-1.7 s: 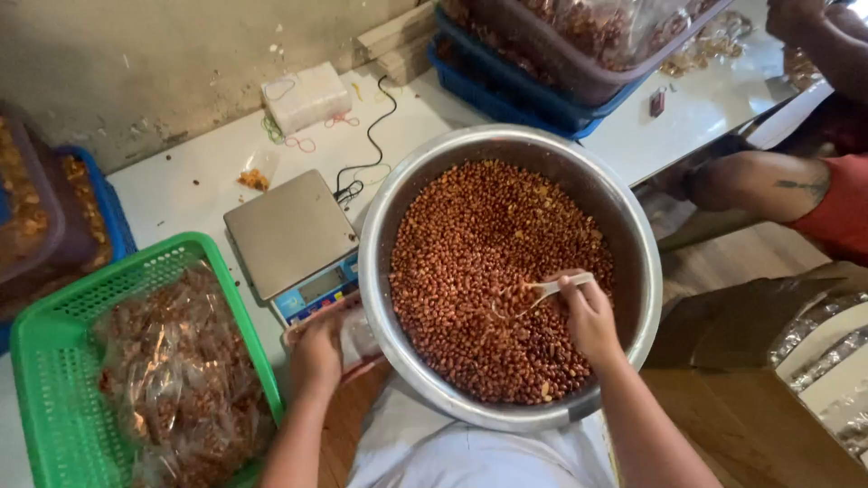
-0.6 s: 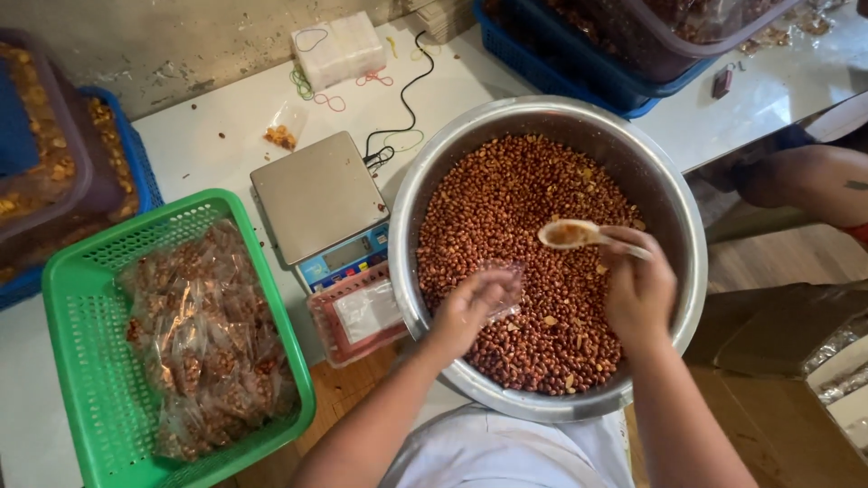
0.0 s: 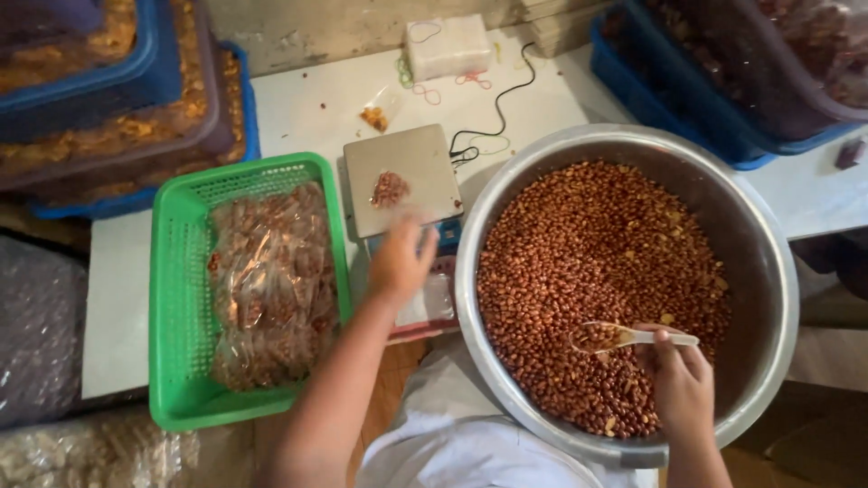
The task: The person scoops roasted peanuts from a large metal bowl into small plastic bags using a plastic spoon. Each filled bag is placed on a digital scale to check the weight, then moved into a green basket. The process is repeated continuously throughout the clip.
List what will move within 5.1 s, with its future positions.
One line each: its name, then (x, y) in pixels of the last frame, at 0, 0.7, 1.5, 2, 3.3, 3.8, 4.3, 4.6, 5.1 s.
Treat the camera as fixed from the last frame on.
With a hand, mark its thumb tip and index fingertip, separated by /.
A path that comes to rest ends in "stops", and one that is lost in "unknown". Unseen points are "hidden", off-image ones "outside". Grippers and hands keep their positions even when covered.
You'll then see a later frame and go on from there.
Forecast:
white plastic spoon: (629, 336) (625, 320) (629, 312) (697, 320) hidden (634, 319) (629, 311) (631, 311) (641, 321)
small clear peanut bag: hidden (428, 293) (569, 328) (462, 199) (381, 164) stops
small clear peanut bag: hidden hidden hidden hidden hidden (427, 293) (439, 276) (503, 301) (535, 301)
left hand: (433, 230)/(431, 217) (415, 318)/(417, 295) (573, 351)/(572, 330) (464, 198)/(473, 202) (373, 296)/(362, 282) (427, 314)/(424, 284) (442, 265)/(448, 241) (502, 273)/(521, 273) (534, 304)/(554, 290)
right hand: (662, 334)/(639, 332) (661, 319)/(641, 315) (658, 326)/(637, 313) (744, 322)/(721, 315) unknown

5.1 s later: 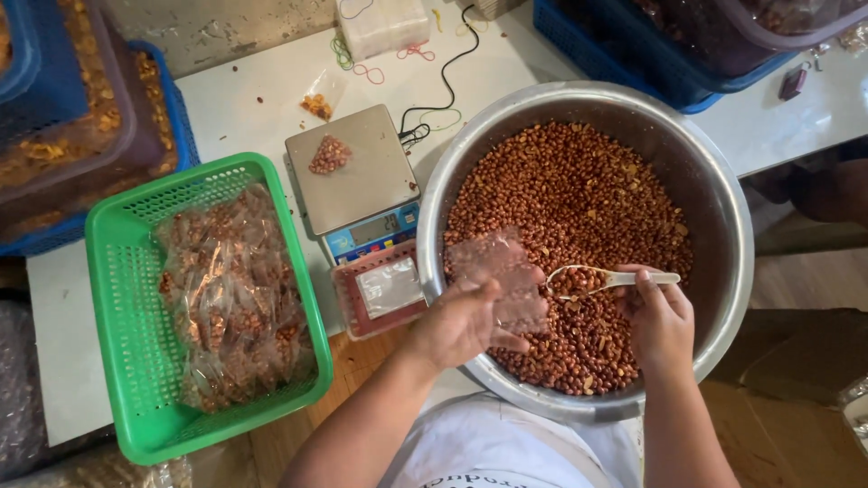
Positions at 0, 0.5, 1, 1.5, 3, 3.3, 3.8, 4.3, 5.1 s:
white plastic spoon: (608, 279) (634, 254) (640, 259) (655, 288) (672, 308) (671, 304) (681, 312) stops
small clear peanut bag: (330, 156) (330, 156) (330, 156) (327, 166) (337, 195) (353, 198) (353, 198) (353, 198) (359, 207)
small clear peanut bag: (496, 278) (537, 290) (504, 279) (352, 148) (334, 166) (439, 212) (516, 291) (519, 300) (337, 174)
left hand: (496, 281)/(515, 264) (543, 307)/(542, 297) (491, 272)/(505, 276) (374, 171)/(349, 141) (381, 188)/(343, 160) (415, 200)/(418, 198) (510, 268)/(522, 272) (508, 268)/(532, 267) (374, 218)/(366, 209)
right hand: (643, 272)/(626, 267) (668, 256)/(647, 251) (683, 267)/(668, 256) (695, 290)/(678, 283) (712, 310)/(697, 302) (711, 306)/(695, 300) (723, 318)/(703, 309) (722, 320)/(703, 311) (727, 317)/(711, 309)

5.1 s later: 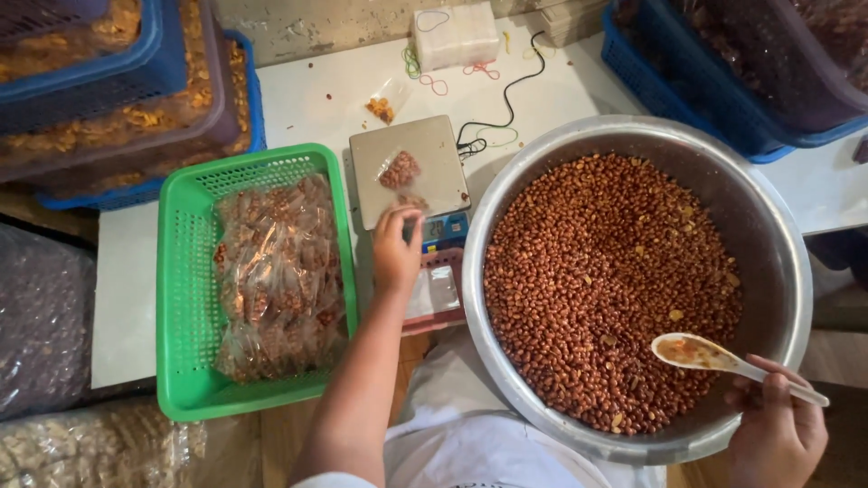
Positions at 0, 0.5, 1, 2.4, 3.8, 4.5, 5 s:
white plastic spoon: (731, 362) (731, 361) (734, 369) (693, 310) (665, 284) (586, 300) (607, 298)
small clear peanut bag: (410, 207) (522, 292) (530, 322) hidden hidden hidden hidden
small clear peanut bag: hidden hidden hidden hidden (571, 305) (449, 191) (400, 181)
left hand: (422, 220)/(416, 210) (525, 285)/(530, 262) (530, 293)/(546, 305) (318, 277)/(321, 271) (575, 320)/(573, 322) (456, 186)/(458, 193) (411, 306)/(422, 298)
right hand: (776, 373)/(758, 362) (778, 373)/(756, 362) (779, 379)/(761, 369) (705, 334)/(735, 293) (712, 300)/(690, 287) (600, 288)/(583, 291) (639, 287)/(621, 286)

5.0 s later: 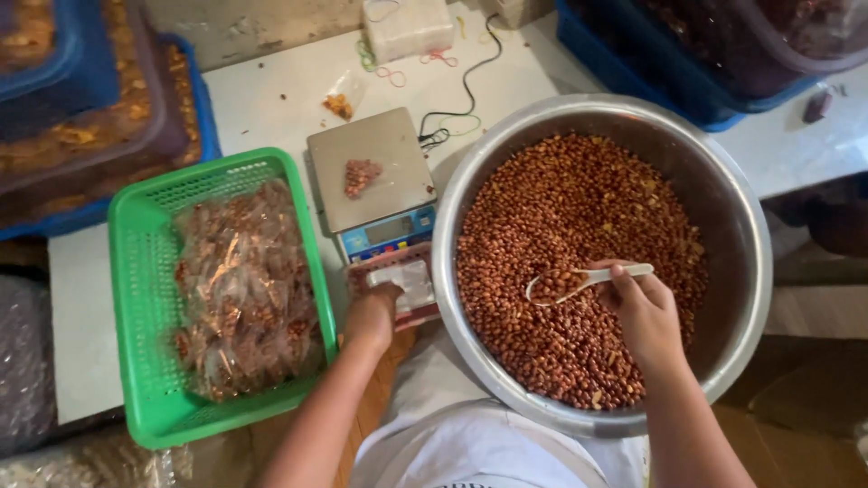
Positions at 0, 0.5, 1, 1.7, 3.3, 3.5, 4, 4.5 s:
white plastic spoon: (585, 278) (594, 278) (597, 279) (664, 291) hidden (642, 261) (578, 256) (618, 260)
small clear peanut bag: (364, 176) (364, 176) (364, 176) (363, 187) (214, 356) hidden hidden hidden
small clear peanut bag: (400, 283) (412, 251) (548, 300) (385, 185) (369, 194) stops
small clear peanut bag: hidden hidden hidden hidden hidden hidden (403, 285) (489, 280)
left hand: (393, 303)/(404, 293) (400, 231)/(402, 240) (555, 324)/(550, 301) (404, 199)/(395, 182) (265, 363)/(232, 353) (316, 324)/(287, 315) (399, 306)/(401, 284) (487, 287)/(497, 285)
right hand: (615, 265)/(597, 265) (629, 268)/(610, 265) (629, 288)/(608, 279) (702, 285)/(684, 279) unknown

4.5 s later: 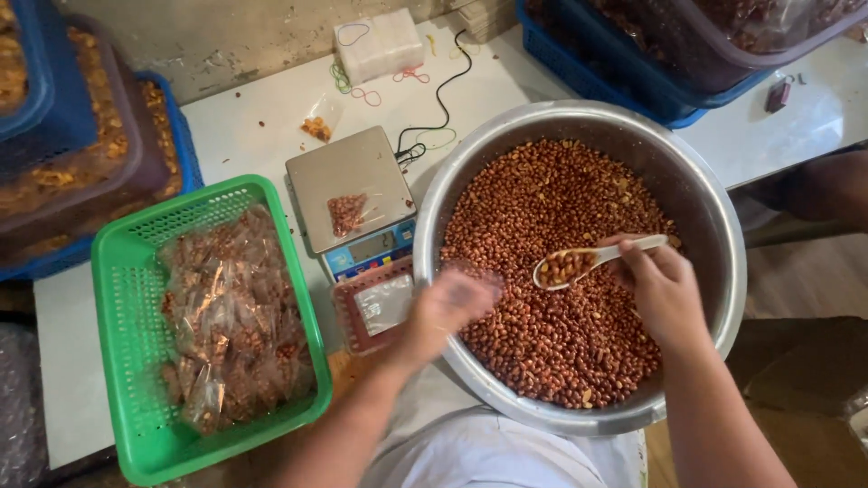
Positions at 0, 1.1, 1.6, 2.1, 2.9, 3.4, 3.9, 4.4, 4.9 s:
white plastic spoon: (595, 256) (663, 292) (657, 300) (672, 311) (669, 317) (676, 321) (676, 320) (653, 322) (628, 329)
small clear peanut bag: (351, 213) (357, 216) (473, 291) (511, 310) (339, 204) (339, 204) (339, 204) (339, 204) (353, 208)
small clear peanut bag: (469, 285) (341, 179) (341, 179) (341, 179) (433, 208) (503, 296) (510, 304) (477, 276) (360, 198)
left hand: (470, 291)/(480, 290) (384, 225)/(367, 210) (474, 281)/(479, 254) (509, 293)/(522, 281) (422, 208)/(398, 188) (504, 286)/(518, 274) (512, 286)/(529, 283) (471, 251)/(492, 254) (349, 201)/(353, 195)
right hand: (626, 246)/(606, 251) (703, 296)/(687, 288) (699, 304)/(683, 294) (711, 316)/(696, 306) (702, 319)/(689, 309) (714, 323)/(698, 313) (714, 325)/(699, 315) (681, 329)/(668, 318) (648, 327)/(638, 318)

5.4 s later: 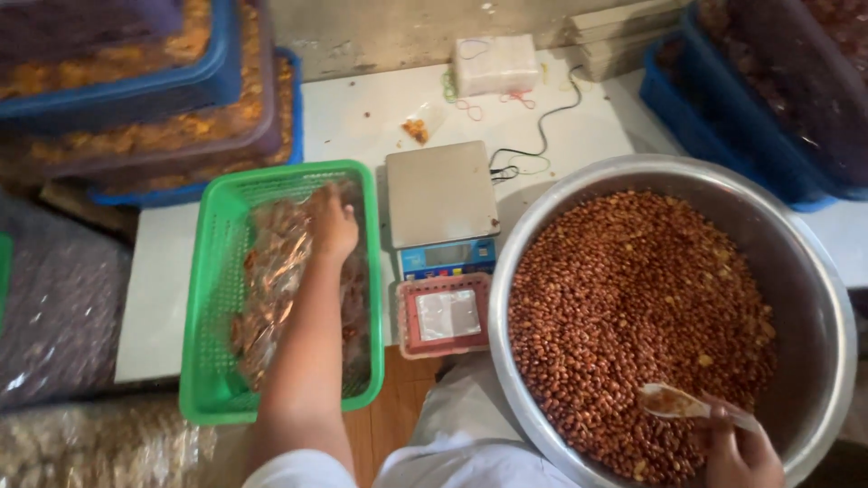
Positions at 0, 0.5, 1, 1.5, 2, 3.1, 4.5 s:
white plastic spoon: (694, 407) (675, 304) (701, 358) (703, 359) (680, 350) (679, 369) (710, 371)
small clear peanut bag: hidden (435, 306) (455, 263) (554, 321) (611, 357) (448, 209) (448, 209)
small clear peanut bag: hidden hidden hidden hidden hidden (435, 309) (507, 213)
left hand: (350, 206)/(329, 182) (431, 330)/(446, 316) (453, 263)/(467, 251) (565, 312)/(588, 320) (614, 386)/(611, 362) (439, 341)/(442, 310) (505, 214)/(523, 223)
right hand: (717, 403)/(712, 399) (704, 320)/(682, 306) (734, 357)/(714, 349) (742, 361)/(719, 353) (719, 383)/(695, 358) (715, 370)/(694, 363) (742, 385)/(725, 367)

